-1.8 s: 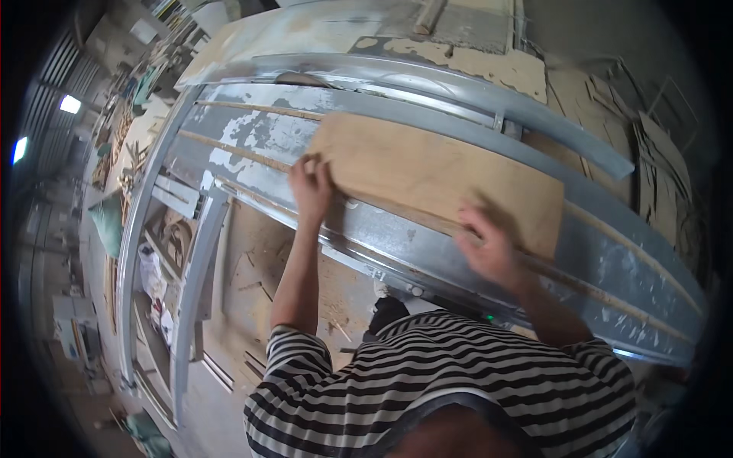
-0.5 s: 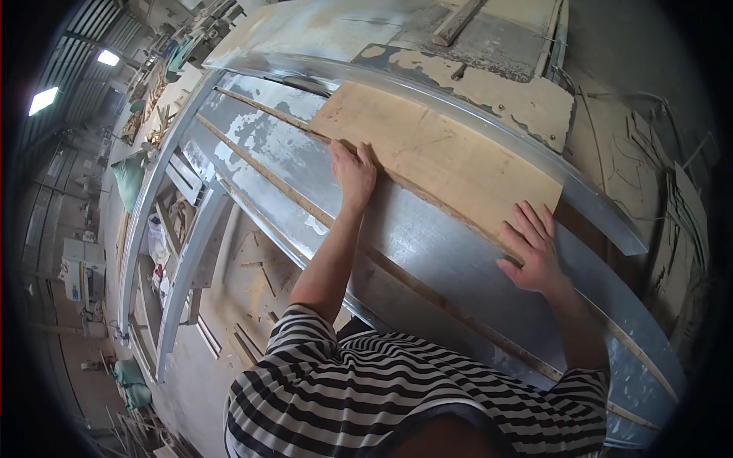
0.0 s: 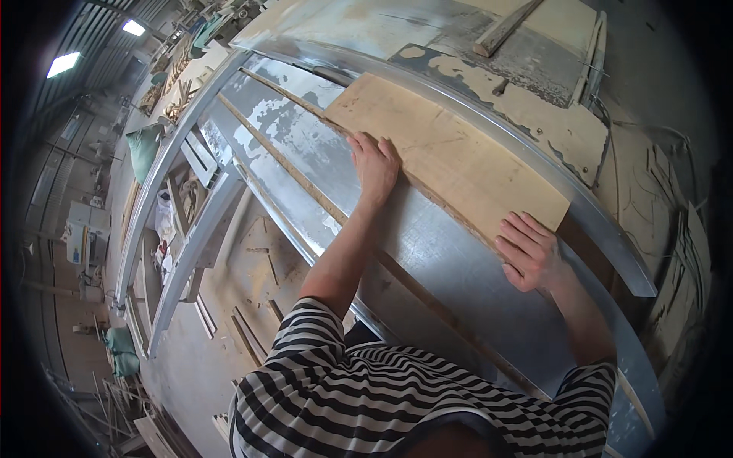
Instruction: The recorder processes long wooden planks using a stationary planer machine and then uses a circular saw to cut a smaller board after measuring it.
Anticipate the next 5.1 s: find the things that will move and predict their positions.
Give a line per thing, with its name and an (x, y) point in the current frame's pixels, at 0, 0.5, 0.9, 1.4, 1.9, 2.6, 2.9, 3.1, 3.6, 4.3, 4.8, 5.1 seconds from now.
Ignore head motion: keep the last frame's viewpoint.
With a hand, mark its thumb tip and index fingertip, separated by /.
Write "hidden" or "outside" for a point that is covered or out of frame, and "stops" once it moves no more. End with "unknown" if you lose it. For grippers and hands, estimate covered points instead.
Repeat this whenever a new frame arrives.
wide wooden board with bark edge: (447, 157) (431, 140) (412, 130) (396, 120) (387, 117) (363, 103) (352, 98) (345, 95) (331, 87) (321, 85) (326, 90) (327, 86)
left hand: (384, 141)/(356, 134) (287, 184)/(270, 184) (279, 191)/(265, 194) (279, 191)/(265, 192) (275, 191)/(264, 193) (279, 192)/(263, 193) (283, 194)/(266, 193) (283, 195)/(266, 196) (282, 197)/(266, 197) (367, 153)/(346, 126) (377, 149)/(347, 129) (383, 138)/(353, 113)
right hand: (510, 262)/(503, 241) (495, 245)/(486, 223) (473, 227)/(464, 204) (446, 203)/(433, 182) (421, 186)/(409, 172) (398, 168)/(384, 151) (386, 160)/(372, 143) (377, 154)/(364, 138) (359, 141)/(348, 126) (353, 135)/(345, 113) (418, 103)/(394, 79) (416, 101)/(391, 79)

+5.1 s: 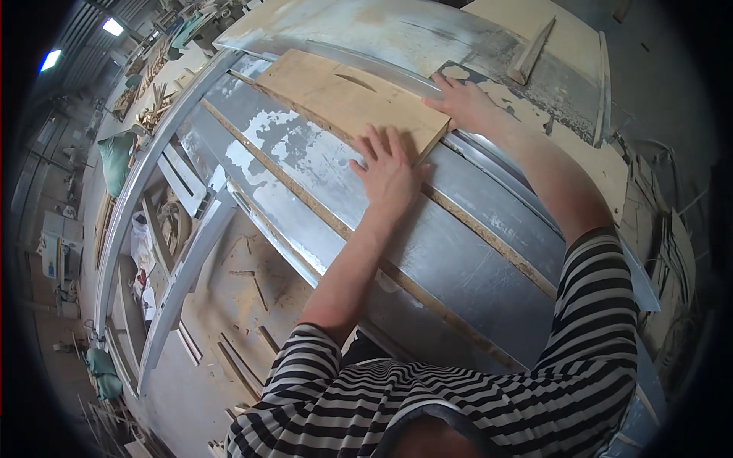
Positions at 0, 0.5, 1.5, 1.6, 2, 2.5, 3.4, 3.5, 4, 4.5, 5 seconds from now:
wide wooden board with bark edge: (353, 101) (346, 97) (317, 85) (314, 84) (298, 83) (270, 98) (243, 111) (246, 118) (325, 293) (341, 300) (351, 252)
narrow wooden strip: hidden hidden hidden hidden (322, 61) (298, 54) (297, 56) (305, 56) (302, 172) (322, 308) (360, 394)
left hand: (421, 168)/(388, 137) (410, 154)/(388, 124) (373, 130)/(353, 105) (369, 127)/(348, 103) (365, 123)/(341, 100) (309, 148)/(295, 125) (278, 127)/(256, 126) (283, 136)/(259, 136) (358, 311)/(336, 293) (321, 357)/(322, 352) (356, 413)/(355, 408)
right hand: (452, 127)/(426, 99) (444, 122)/(418, 96) (408, 102)/(382, 79) (405, 99)/(378, 78) (376, 82)/(352, 68) (327, 63)/(318, 54) (273, 73)/(280, 77) (288, 82)/(292, 84) (386, 317)/(383, 284) (367, 354)/(371, 322) (387, 295)/(385, 253)

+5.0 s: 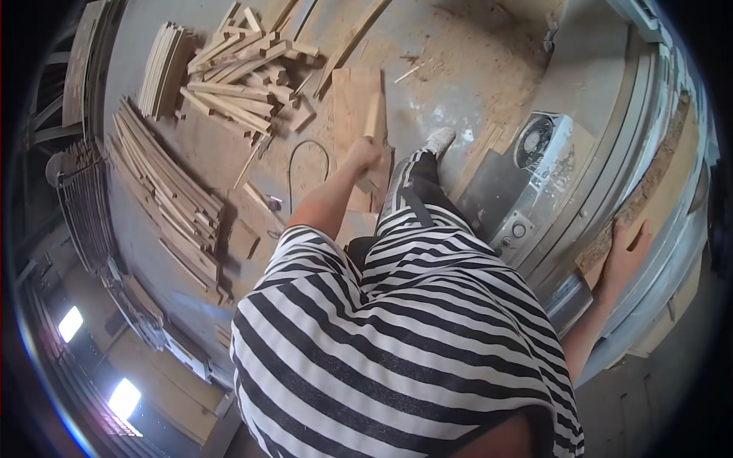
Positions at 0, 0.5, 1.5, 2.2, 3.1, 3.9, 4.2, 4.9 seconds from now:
wide wooden board with bark edge: (653, 195) (650, 199) (581, 324) (604, 325) (644, 293) (664, 274) (672, 268) (670, 265)
narrow wooden strip: (371, 135) (344, 155) (380, 29) stops
left hand: (375, 152)/(374, 146) (343, 166)/(341, 162) (571, 313)/(600, 300) (599, 305)/(625, 289) (641, 273)/(663, 248) (598, 302)/(627, 295) (617, 290)/(637, 285) (618, 293)/(645, 276)
right hand: (621, 223)/(646, 221) (623, 239)/(646, 238) (518, 348)/(546, 354) (534, 355)/(545, 356) (591, 324)/(599, 327) (621, 298)/(623, 302) (632, 286)/(633, 289) (633, 306)/(648, 302)

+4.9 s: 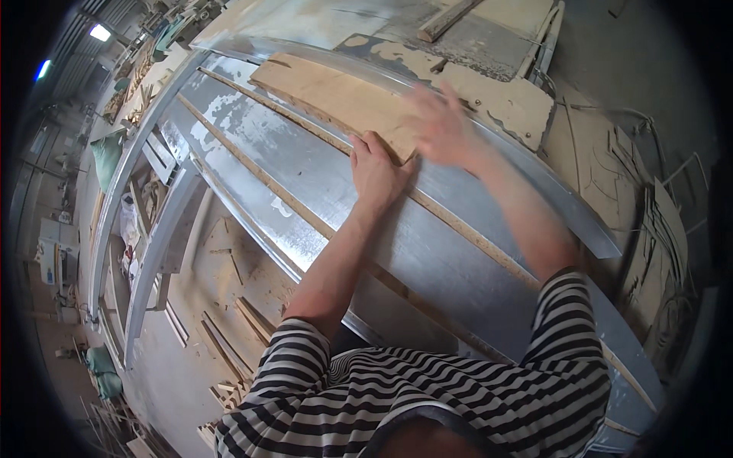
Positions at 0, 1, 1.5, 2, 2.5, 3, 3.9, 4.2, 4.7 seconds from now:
wide wooden board with bark edge: (344, 101) (329, 93) (314, 88) (301, 81) (286, 76) (272, 71) (253, 69) (247, 68) (210, 97)
narrow wooden strip: hidden hidden hidden hidden hidden hidden (287, 54) (266, 50) (248, 48)
left hand: (412, 164)/(374, 134) (405, 154)/(364, 123) (384, 141)/(344, 114) (364, 130)/(326, 104) (340, 116)/(306, 96) (320, 106)/(291, 91) (293, 93)/(270, 81) (290, 93)/(267, 80) (214, 144)/(210, 125)
right hand: (419, 132)/(400, 111) (433, 121)/(405, 97) (411, 109)/(385, 87) (392, 99)/(367, 79) (369, 88)/(344, 69) (347, 79)/(324, 63) (320, 68)/(300, 56) (297, 60)/(280, 51) (266, 56)/(264, 47)

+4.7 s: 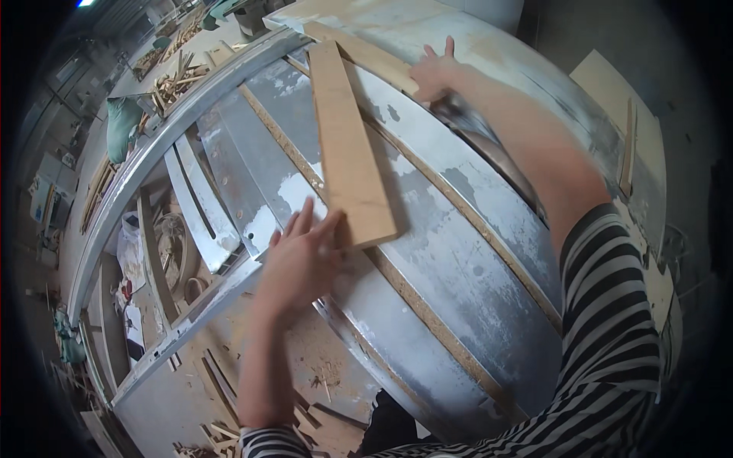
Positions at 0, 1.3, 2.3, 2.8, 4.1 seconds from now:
wide wooden board with bark edge: (347, 143) (471, 450) (553, 382) (600, 363) (606, 292)
narrow wooden strip: (369, 57) (378, 355) (276, 377) stops
left hand: (346, 250)/(335, 201) outside/(385, 455) (465, 441)/(462, 431) (576, 373)/(574, 346) (589, 295)/(572, 271)
right hand: (427, 96)/(420, 77) outside/(486, 446) (564, 429)/(588, 406) (588, 418)/(612, 398) (607, 351)/(615, 342)

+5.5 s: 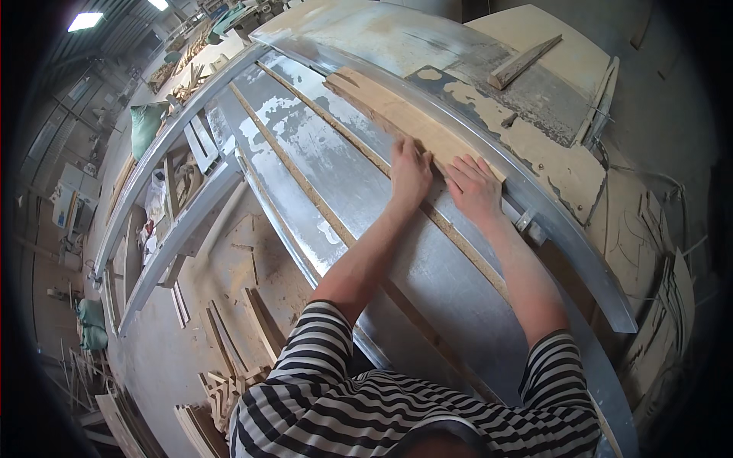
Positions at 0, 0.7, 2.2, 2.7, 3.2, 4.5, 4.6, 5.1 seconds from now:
wide wooden board with bark edge: (415, 123) (397, 113) (390, 111) (375, 102) (367, 99) (343, 84) (341, 83) (336, 81)
left hand: (427, 154)/(410, 138) (432, 176)/(427, 151) (451, 177)/(417, 144) (434, 161)/(399, 129) (281, 175)/(260, 171) (274, 183)/(257, 182) stops
right hand: (450, 182)/(450, 167) (433, 163)/(429, 153) (475, 160)/(445, 123) (460, 144)/(427, 111) (446, 134)/(416, 102) (412, 111)/(383, 85) (411, 110)/(382, 84) (401, 104)/(373, 81)

